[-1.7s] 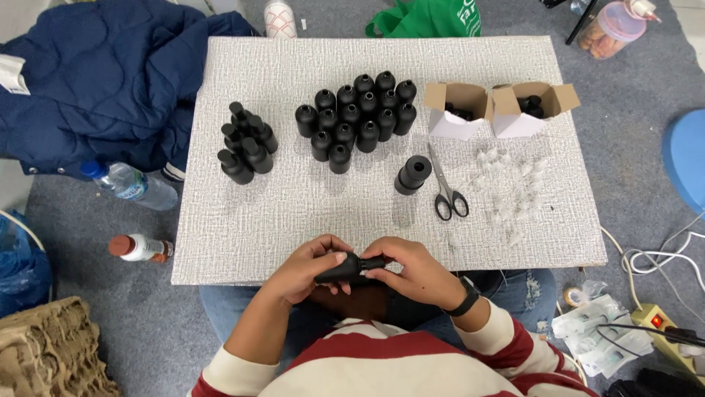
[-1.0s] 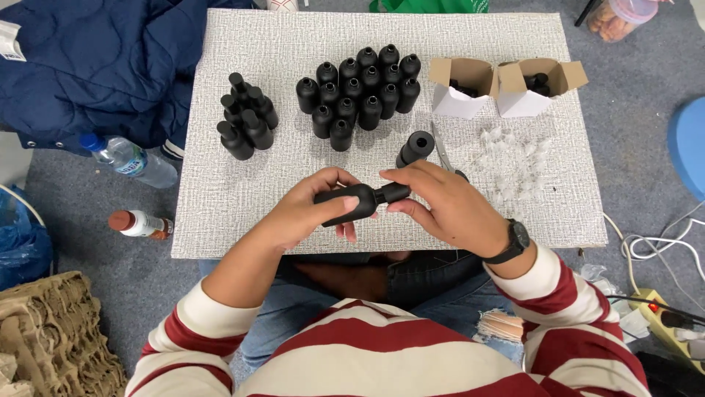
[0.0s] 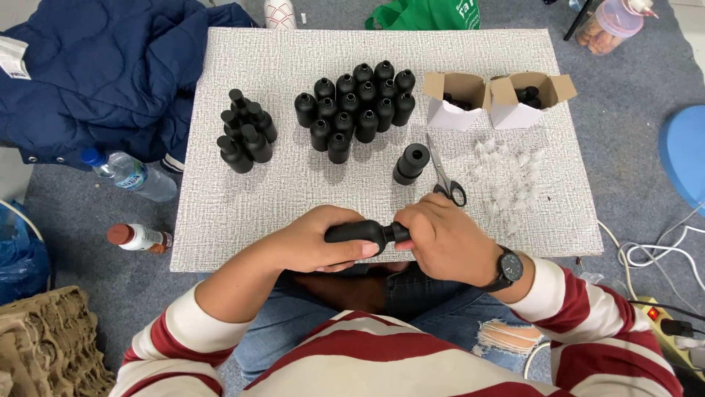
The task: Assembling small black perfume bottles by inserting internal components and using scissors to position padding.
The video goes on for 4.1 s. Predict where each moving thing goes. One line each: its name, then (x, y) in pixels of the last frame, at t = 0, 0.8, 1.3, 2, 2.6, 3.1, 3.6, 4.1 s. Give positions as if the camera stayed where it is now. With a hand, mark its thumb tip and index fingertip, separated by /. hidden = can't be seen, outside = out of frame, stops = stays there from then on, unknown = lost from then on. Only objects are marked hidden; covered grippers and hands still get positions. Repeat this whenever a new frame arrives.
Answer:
small black perfume bottle with cap: (362, 236) (362, 245) (367, 246) (358, 247) (354, 262) (353, 267) (358, 262) (361, 254)
left hand: (367, 247)/(371, 247) (364, 254)/(370, 254) (369, 255)/(372, 259) (358, 253)/(366, 257) (357, 264)/(350, 277) (358, 267)/(353, 282) (361, 269)/(356, 280) (366, 266)/(366, 264)
right hand: (393, 236)/(397, 220) (390, 241)/(388, 230) (396, 245)/(391, 232) (384, 255)/(382, 233) (374, 279)/(377, 247) (376, 281)/(379, 261) (381, 273)/(382, 261) (383, 260)/(381, 256)

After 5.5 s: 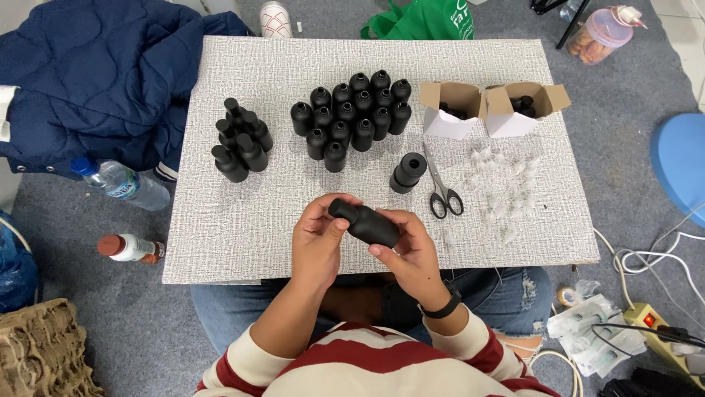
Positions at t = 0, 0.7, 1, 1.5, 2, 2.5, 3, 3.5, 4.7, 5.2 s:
small black perfume bottle with cap: (367, 224) (371, 248) (370, 249) (370, 247) (395, 195) (407, 191) (392, 206) (390, 210) (382, 211) (381, 211)
left hand: (346, 217)/(345, 195) (343, 249)/(348, 266) (346, 250)/(349, 257) (349, 249)/(345, 257) (372, 205)/(366, 198) (378, 202)/(372, 170) (351, 207)/(359, 189) (352, 221)/(354, 198) stops
right hand: (372, 246)/(381, 211) (381, 259)/(375, 227) (377, 261)/(373, 226) (376, 260)/(376, 226) (404, 217)/(419, 170) (415, 216)/(439, 165) (415, 226)/(425, 188) (419, 219)/(412, 185) (399, 225)/(404, 184) (402, 221)/(404, 185)

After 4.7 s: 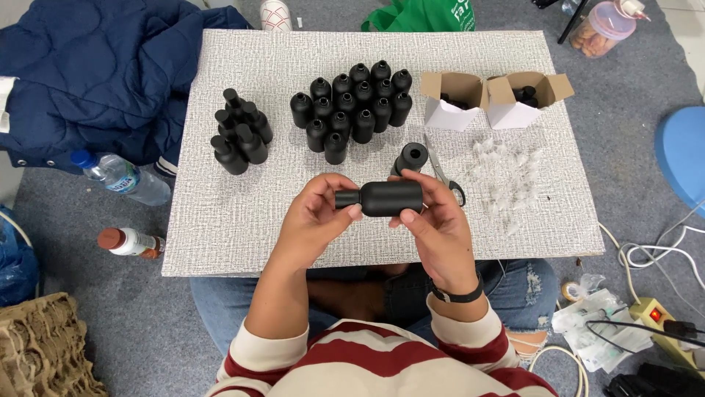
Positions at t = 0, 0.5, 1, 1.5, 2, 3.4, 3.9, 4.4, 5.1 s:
right hand: (402, 211)/(406, 171) (405, 208)/(406, 173) (402, 214)/(407, 175) (400, 214)/(406, 172) (394, 222)/(401, 180) (409, 212)/(404, 189) (404, 214)/(402, 184) (405, 214)/(401, 192) (405, 211)/(408, 178)

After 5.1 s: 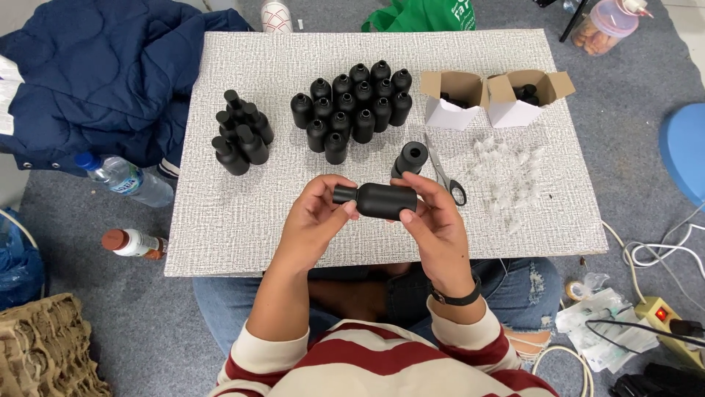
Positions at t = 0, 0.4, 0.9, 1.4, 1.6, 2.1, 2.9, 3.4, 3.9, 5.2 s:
small black perfume bottle with cap: (380, 201) (382, 203) (379, 200) (372, 203) (362, 206) (354, 215) (361, 222) (367, 225) (374, 230) (380, 231)
left hand: (353, 204)/(355, 185) (352, 206)/(356, 189) (350, 203)/(354, 183) (342, 191)/(347, 172) (333, 184)/(334, 167) (337, 187)/(338, 172) (353, 191)/(357, 179) (367, 201)/(364, 176) (373, 213)/(372, 203) (384, 219)/(378, 216)
right hand: (404, 210)/(406, 177) (396, 216)/(403, 185) (390, 222)/(405, 180) (389, 225)/(394, 197) (377, 236)/(380, 208) (366, 230)/(366, 199) (363, 224)/(358, 206) (365, 231)/(386, 173) (366, 232)/(373, 183) (365, 239)/(376, 199)

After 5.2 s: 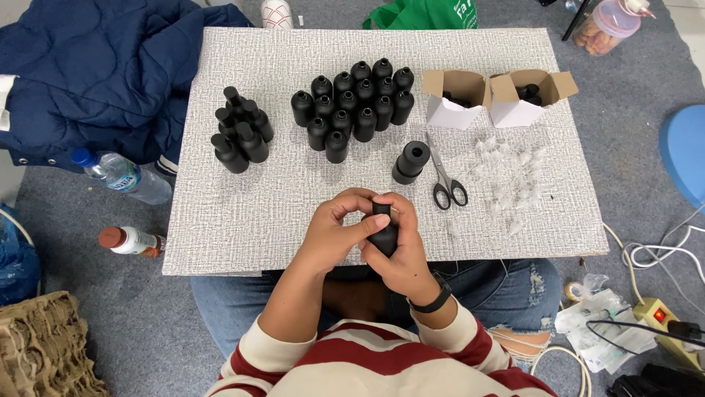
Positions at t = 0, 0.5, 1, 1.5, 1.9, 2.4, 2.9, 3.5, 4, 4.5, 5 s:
small black perfume bottle with cap: (382, 232) (383, 233) (386, 236) (409, 188) (386, 191) (393, 214) (390, 215) (389, 214) (384, 174) (399, 183) (389, 211)
left hand: (386, 219)/(380, 217) (389, 222)/(385, 220) (390, 224)/(384, 221) (359, 196)/(369, 190) (353, 203)/(376, 203) (353, 198)/(384, 244) (372, 219)/(392, 237) (379, 227)/(387, 222) (398, 216)/(368, 192) (387, 220)/(379, 197) (392, 189)/(387, 161)
right hand: (366, 240)/(378, 200) (367, 244)/(374, 206) (371, 241)/(382, 207) (434, 194)/(456, 146) (459, 175)/(441, 125) (432, 170)/(432, 197) (431, 155)/(426, 197) (432, 160)/(421, 200) (410, 170)/(394, 154) (424, 169)/(389, 151) (418, 212)/(392, 190)

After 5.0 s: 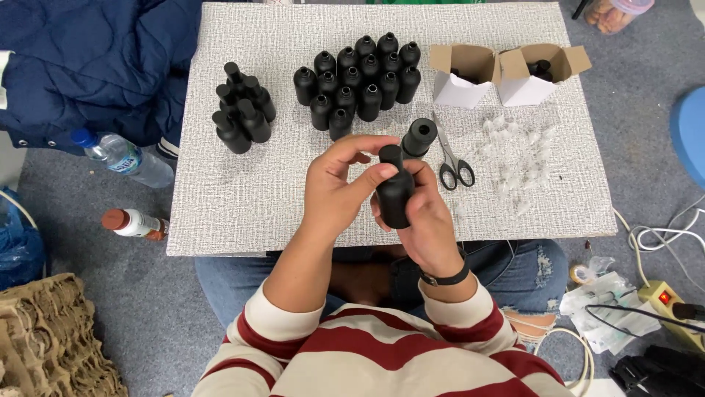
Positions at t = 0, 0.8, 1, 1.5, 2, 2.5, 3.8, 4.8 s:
small black perfume bottle with cap: (394, 192) (398, 206) (398, 209) (396, 211) (384, 200) (397, 191) (399, 201) (392, 198)
left hand: (398, 168)/(393, 139) (402, 179)/(397, 168) (402, 180)/(395, 170) (399, 181)/(390, 172) (379, 173)/(373, 159) (394, 172)/(402, 155) (401, 171)/(409, 159) (391, 170)/(397, 161)
right hand: (425, 192)/(398, 170) (395, 206)/(405, 201) (394, 208)/(406, 203) (398, 208)/(402, 201) (379, 211)/(389, 192) (390, 201)/(401, 175) (408, 204)/(399, 179) (399, 202)/(392, 187)

